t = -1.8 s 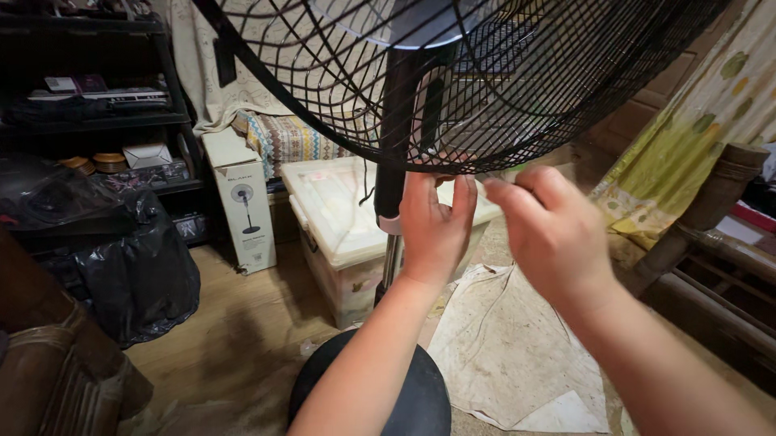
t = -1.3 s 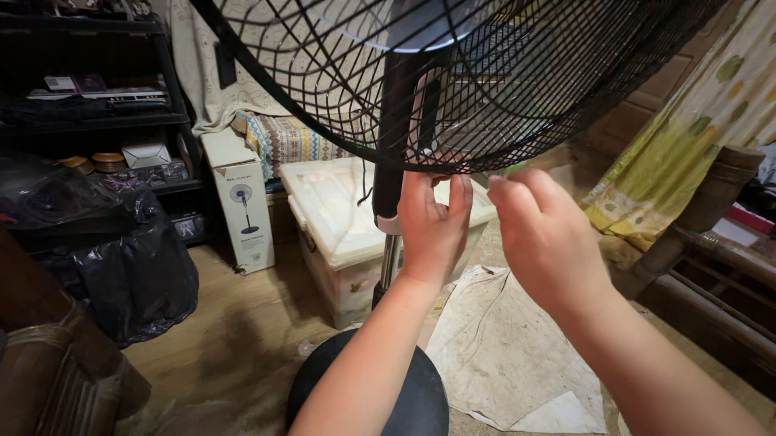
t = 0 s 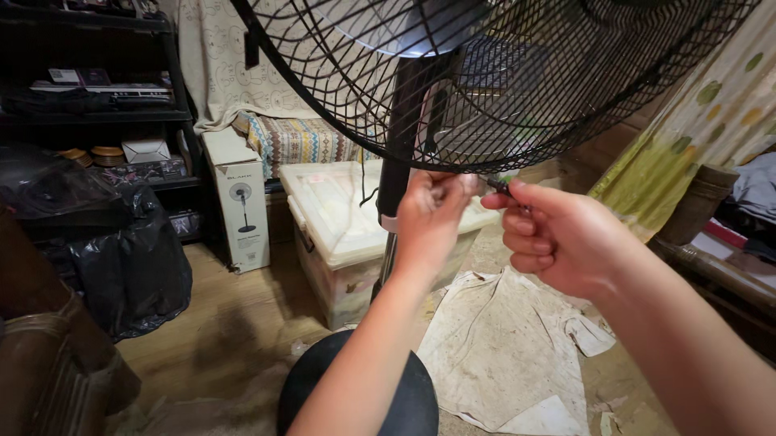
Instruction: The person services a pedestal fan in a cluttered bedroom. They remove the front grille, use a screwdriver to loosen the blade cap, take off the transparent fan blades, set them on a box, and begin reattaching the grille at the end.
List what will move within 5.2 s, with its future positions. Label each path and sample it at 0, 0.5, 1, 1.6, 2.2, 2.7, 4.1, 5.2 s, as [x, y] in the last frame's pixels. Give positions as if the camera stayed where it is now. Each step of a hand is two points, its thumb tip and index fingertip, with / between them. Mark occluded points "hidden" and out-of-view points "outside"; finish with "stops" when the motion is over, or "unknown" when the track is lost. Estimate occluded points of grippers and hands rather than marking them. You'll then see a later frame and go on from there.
left hand: [468, 177]/[461, 167] [461, 177]/[458, 166] [462, 179]/[461, 165] [464, 174]/[462, 164] [482, 183]/[470, 157] [480, 185]/[467, 165] [456, 178]/[439, 154] [454, 173]/[435, 153]
right hand: [517, 189]/[494, 207] [514, 182]/[495, 203] [500, 201]/[502, 188] [508, 190]/[504, 178] [495, 201]/[502, 195] [514, 200]/[493, 213] [507, 200]/[494, 211] [496, 190]/[512, 189]

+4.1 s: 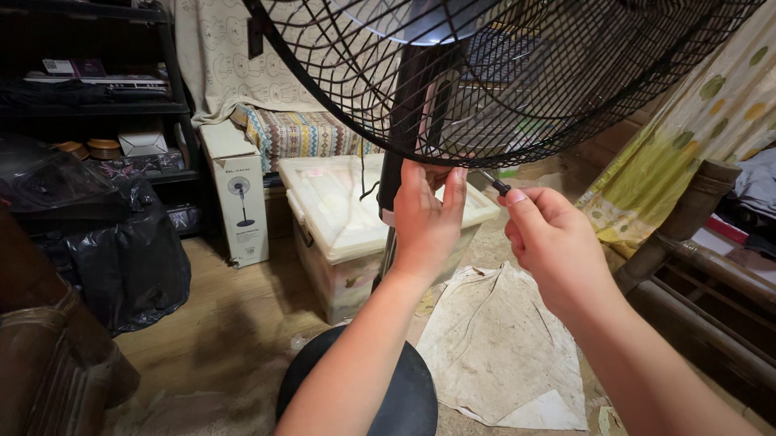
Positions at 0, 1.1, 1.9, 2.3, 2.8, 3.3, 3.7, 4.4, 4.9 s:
small black screwdriver: [500, 187] [505, 175] [508, 176] [501, 170] [502, 171] [508, 175] [510, 181] [504, 193] [466, 205]
left hand: [461, 172]/[443, 146] [458, 166]/[439, 145] [460, 166]/[439, 145] [462, 166]/[444, 148] [464, 164]/[445, 145] [465, 167]/[446, 151] [465, 169]/[445, 153] [453, 173]/[434, 156] [426, 189]/[403, 162]
right hand: [514, 194]/[500, 205] [503, 184]/[519, 183] [507, 179]/[511, 162] [502, 176]/[515, 165] [515, 173]/[530, 157] [524, 175]/[526, 161] [516, 189]/[522, 180] [528, 201]/[520, 189] [475, 221]/[475, 209]

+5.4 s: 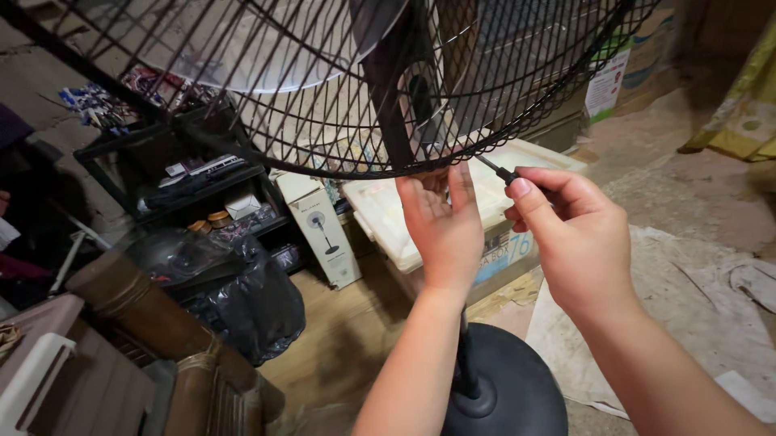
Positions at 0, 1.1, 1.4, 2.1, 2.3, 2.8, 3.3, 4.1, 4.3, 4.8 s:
small black screwdriver: [506, 176] [519, 158] [551, 143] [543, 134] [556, 137] [548, 141] [560, 138] [560, 145] [546, 131] [582, 144]
left hand: [461, 166]/[430, 148] [470, 165]/[437, 145] [490, 145]/[459, 131] [498, 137]/[470, 126] [500, 136]/[468, 124] [499, 136]/[468, 121] [505, 136]/[473, 125] [509, 132]/[486, 130] stops
right hand: [521, 188]/[519, 174] [526, 171]/[534, 156] [555, 154]/[558, 128] [538, 146]/[557, 132] [537, 141]/[555, 130] [537, 155]/[549, 133] [543, 141]/[556, 125] [533, 145]/[552, 122] [553, 120]/[560, 115] [543, 133]/[570, 126]

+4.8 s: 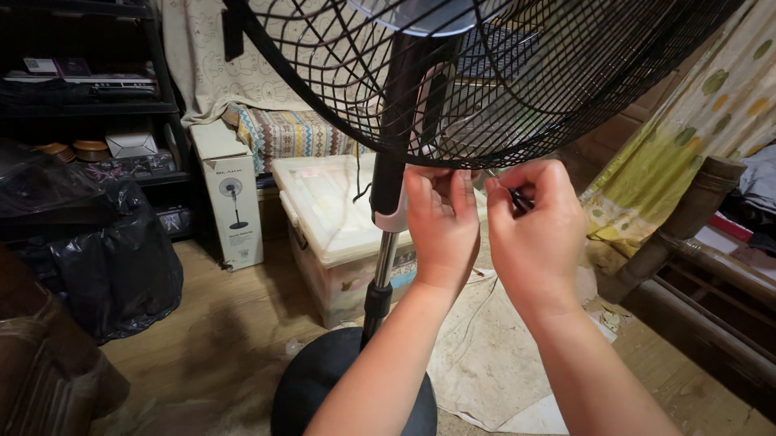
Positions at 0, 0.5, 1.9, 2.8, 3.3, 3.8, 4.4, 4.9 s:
small black screwdriver: [518, 200] [479, 215] hidden hidden hidden hidden hidden [105, 311]
tiny metal screw: hidden hidden hidden hidden hidden [475, 252] [313, 207] hidden
left hand: [464, 172]/[448, 163] [463, 175]/[444, 167] [454, 173]/[444, 171] [460, 166]/[462, 146] [431, 184]/[437, 176] [435, 246]/[431, 232] [302, 256]/[307, 246] outside
right hand: [492, 181]/[513, 183] [483, 172]/[483, 173] [475, 174]/[477, 174] [475, 177]/[476, 184] [477, 182]/[477, 189] [473, 257]/[468, 254] [342, 257]/[340, 260] outside/[12, 205]

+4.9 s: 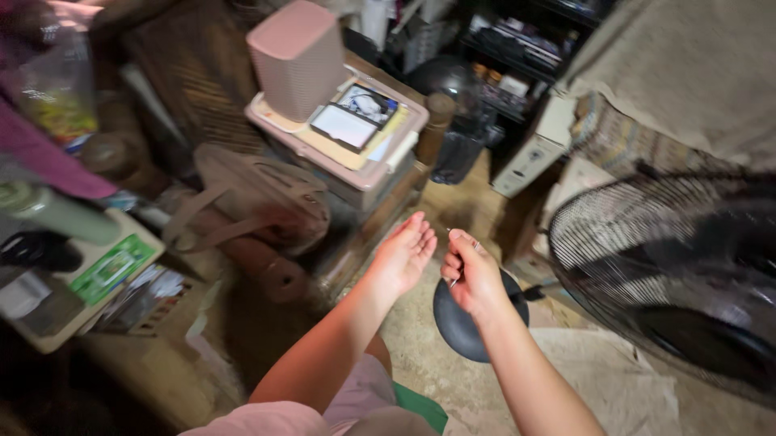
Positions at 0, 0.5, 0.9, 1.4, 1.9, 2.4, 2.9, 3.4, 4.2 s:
black wire front fan grille: [679, 315] [679, 315] [679, 315] [679, 315] [679, 315] [679, 315] [679, 315] [679, 315] [658, 313]
small black screwdriver: [455, 279] [411, 214] [386, 176] [361, 139] [352, 151] [358, 140] [334, 137] stops
tiny metal screw: [449, 230] hidden hidden hidden [330, 113] [330, 113] [330, 113] hidden hidden
left hand: [415, 218]/[420, 216] [345, 128]/[340, 124] [343, 132]/[341, 116] [340, 141]/[338, 125] [340, 155]/[317, 134] [341, 158]/[316, 137] [331, 156]/[315, 140] [472, 208]/[478, 196] [489, 206]/[502, 203]
right hand: [456, 234]/[456, 236] [395, 142]/[396, 146] [357, 142]/[360, 139] [355, 142]/[358, 140] [366, 150]/[365, 143] [362, 158]/[369, 157] [383, 161]/[384, 164] [485, 267]/[482, 268] outside

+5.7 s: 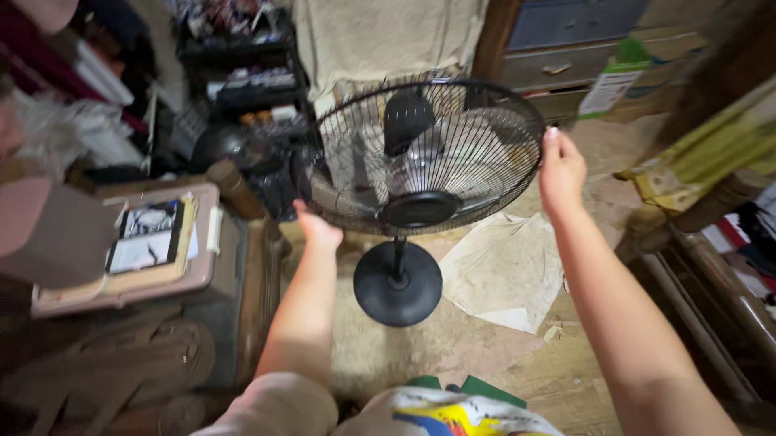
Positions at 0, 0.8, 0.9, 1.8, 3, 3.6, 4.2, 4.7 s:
black wire front fan grille: [421, 170] [416, 197] [410, 223] [468, 337] [494, 181] [464, 154] stops
left hand: [287, 186]/[319, 174] [276, 240]/[297, 229] [270, 261]/[295, 242] [393, 383]/[376, 344] [474, 235]/[462, 235] [456, 233]/[449, 230] [459, 245]/[452, 240] [418, 253]/[410, 246]
right hand: [551, 125]/[540, 128] [524, 135]/[508, 152] [510, 155]/[496, 175] [570, 323]/[552, 327] [514, 208]/[521, 203] [470, 205]/[471, 206] [482, 213]/[472, 215] [470, 220]/[462, 220]

